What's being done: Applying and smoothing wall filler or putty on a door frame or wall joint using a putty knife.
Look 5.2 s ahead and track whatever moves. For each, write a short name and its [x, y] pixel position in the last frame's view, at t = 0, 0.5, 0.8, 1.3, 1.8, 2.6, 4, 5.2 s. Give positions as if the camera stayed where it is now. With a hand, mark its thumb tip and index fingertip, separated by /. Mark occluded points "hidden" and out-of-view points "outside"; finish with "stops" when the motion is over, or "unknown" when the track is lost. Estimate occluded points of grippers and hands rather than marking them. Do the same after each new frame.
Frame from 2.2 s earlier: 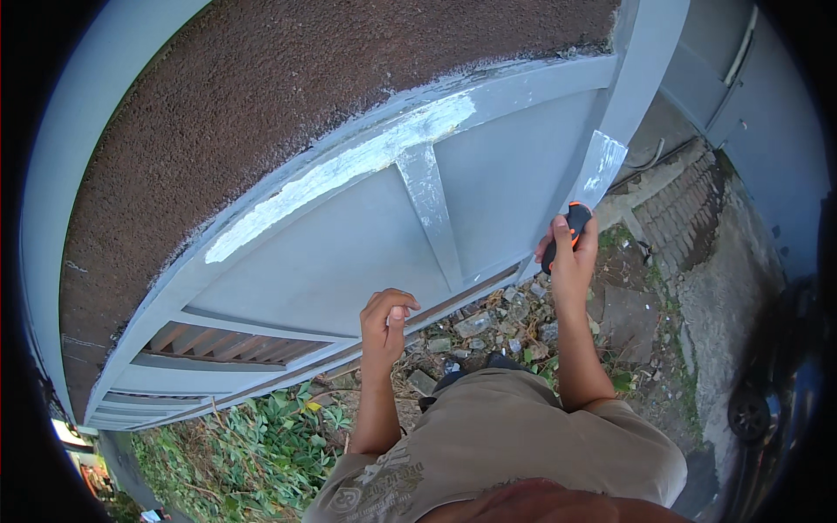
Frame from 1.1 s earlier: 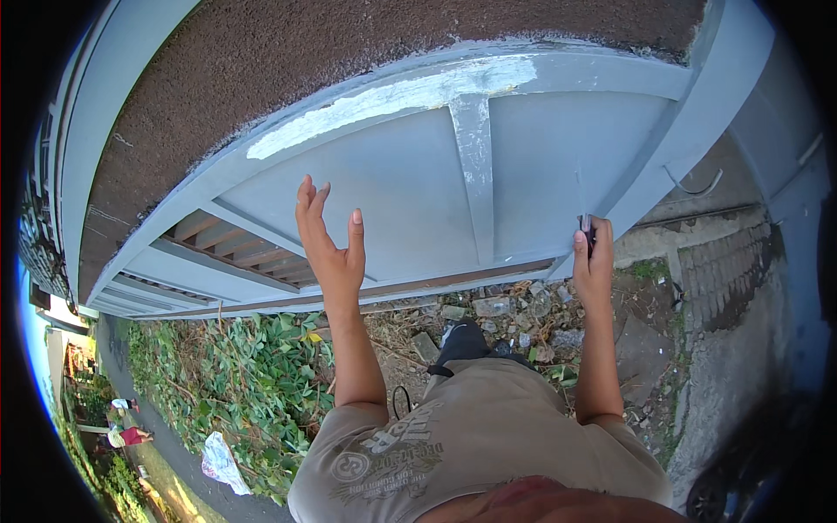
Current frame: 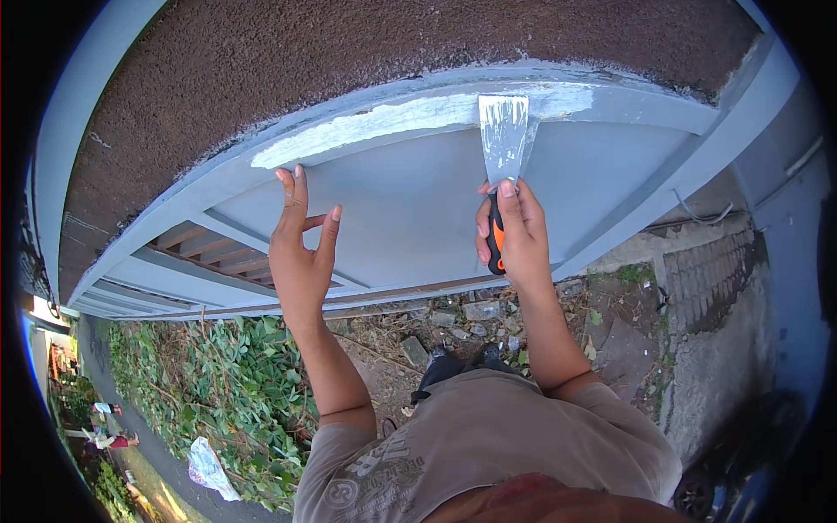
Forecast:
putty knife with black and orange handle: [504, 186] [486, 178] [504, 183] [485, 186] [490, 191] [458, 184] [590, 251] [371, 172]
left hand: [331, 207]/[302, 165] [341, 222]/[295, 170] [312, 229]/[254, 184] [303, 219]/[250, 180] [302, 218]/[251, 179] [299, 218]/[250, 179] [296, 231]/[238, 199] [317, 304]/[306, 287]
right hand: [508, 181]/[480, 194] [494, 177]/[468, 183] [510, 179]/[487, 188] [496, 182]/[469, 193] [500, 186]/[471, 200] [481, 172]/[449, 183] [585, 268]/[575, 260] [369, 189]/[375, 191]

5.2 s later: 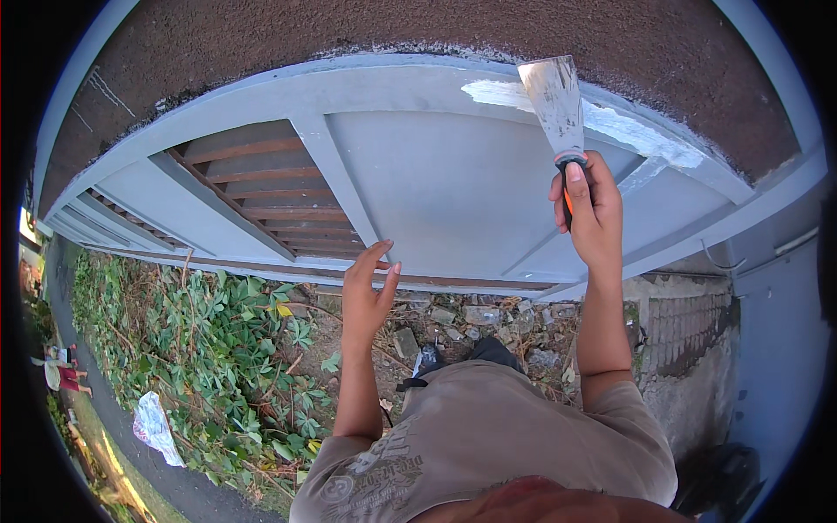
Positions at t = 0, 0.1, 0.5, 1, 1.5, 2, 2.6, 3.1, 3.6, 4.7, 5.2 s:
putty knife with black and orange handle: [568, 152] [561, 138] [519, 139] [519, 139] [610, 117] [572, 99] [561, 94] [565, 105] [472, 266] [617, 333] [528, 421]
left hand: [399, 267]/[390, 246] [404, 265]/[396, 243] [404, 272]/[397, 251] [401, 275]/[394, 256] [405, 270]/[399, 249] [407, 264]/[401, 246] [419, 268]/[413, 246] [419, 273]/[413, 250] [416, 295]/[410, 280] [614, 164]/[617, 150] [526, 104]/[484, 60]
right hand: [568, 166]/[554, 169] [553, 155]/[541, 154] [505, 155]/[499, 153] [516, 152]/[504, 154] [611, 146]/[630, 110] [579, 123]/[611, 104] [569, 125]/[596, 100] [564, 135]/[592, 106] [487, 285]/[495, 266] [617, 318]/[617, 318] [528, 393]/[526, 404]

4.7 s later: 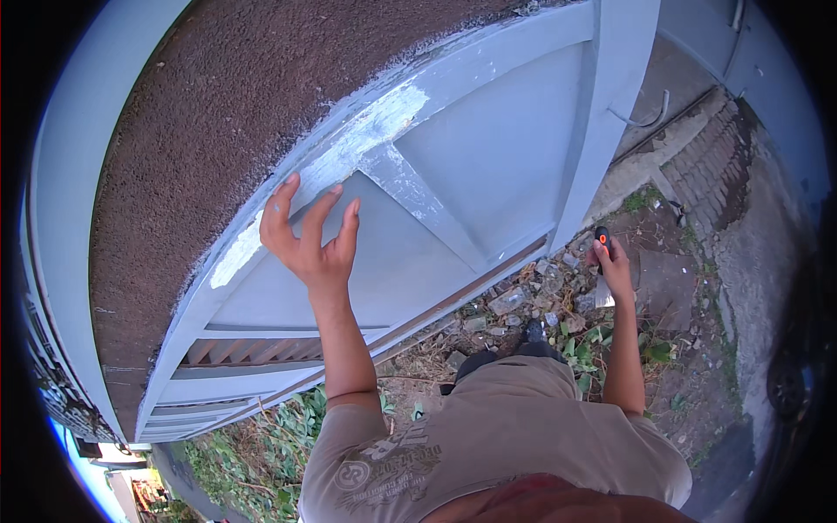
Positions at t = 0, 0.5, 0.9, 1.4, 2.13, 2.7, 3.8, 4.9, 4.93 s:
putty knife with black and orange handle: [603, 265] [590, 379] [581, 303] [553, 242] [388, 207] [344, 172] [356, 180] [302, 118] [299, 114]
left hand: [348, 201]/[332, 193] [207, 303]/[184, 297] [202, 335]/[175, 316] [212, 331]/[178, 314] [209, 333]/[177, 317] [205, 328]/[176, 306] [200, 327]/[176, 304] [200, 326]/[180, 299] [200, 324]/[181, 298]
right hand: [592, 252]/[595, 248] [576, 354]/[581, 364] [565, 288]/[573, 290] [537, 239]/[543, 241] [379, 347]/[380, 278] [268, 261]/[324, 175] [297, 288]/[327, 222] [250, 129]/[307, 92] [226, 160]/[281, 105]

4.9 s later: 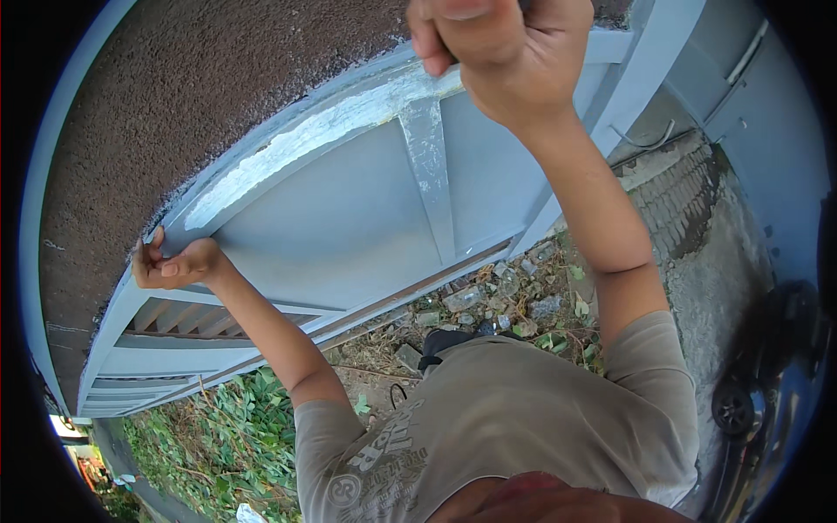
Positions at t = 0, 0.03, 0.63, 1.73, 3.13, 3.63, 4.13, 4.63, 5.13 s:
putty knife with black and orange handle: [476, 21] [480, 15] [378, 129] [408, 189] [417, 181] [420, 194] [442, 141] [439, 208] [444, 121]
right hand: outside/[449, 8] [389, 9]/[424, 5] [296, 226]/[345, 166] [361, 343]/[389, 280] [379, 322]/[404, 261] [386, 303]/[411, 244] [393, 274]/[421, 220] [414, 343]/[436, 279] [400, 277]/[423, 224]

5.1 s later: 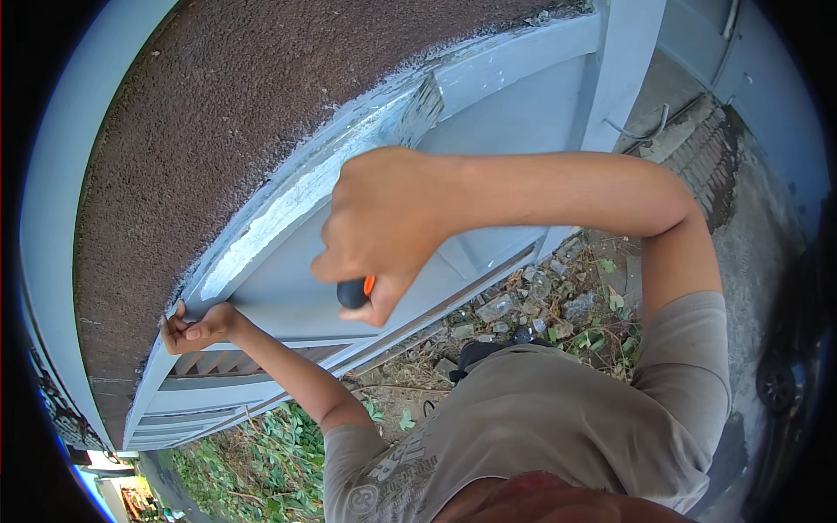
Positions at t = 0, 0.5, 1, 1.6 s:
putty knife with black and orange handle: [391, 180] [398, 263] [396, 194] [400, 178]
left hand: [190, 339]/[167, 322] [191, 338]/[166, 322] [192, 337]/[167, 320] [262, 280]/[228, 253]
right hand: [373, 335]/[386, 286] [385, 378]/[392, 324] [378, 341]/[392, 283] [372, 328]/[388, 273]

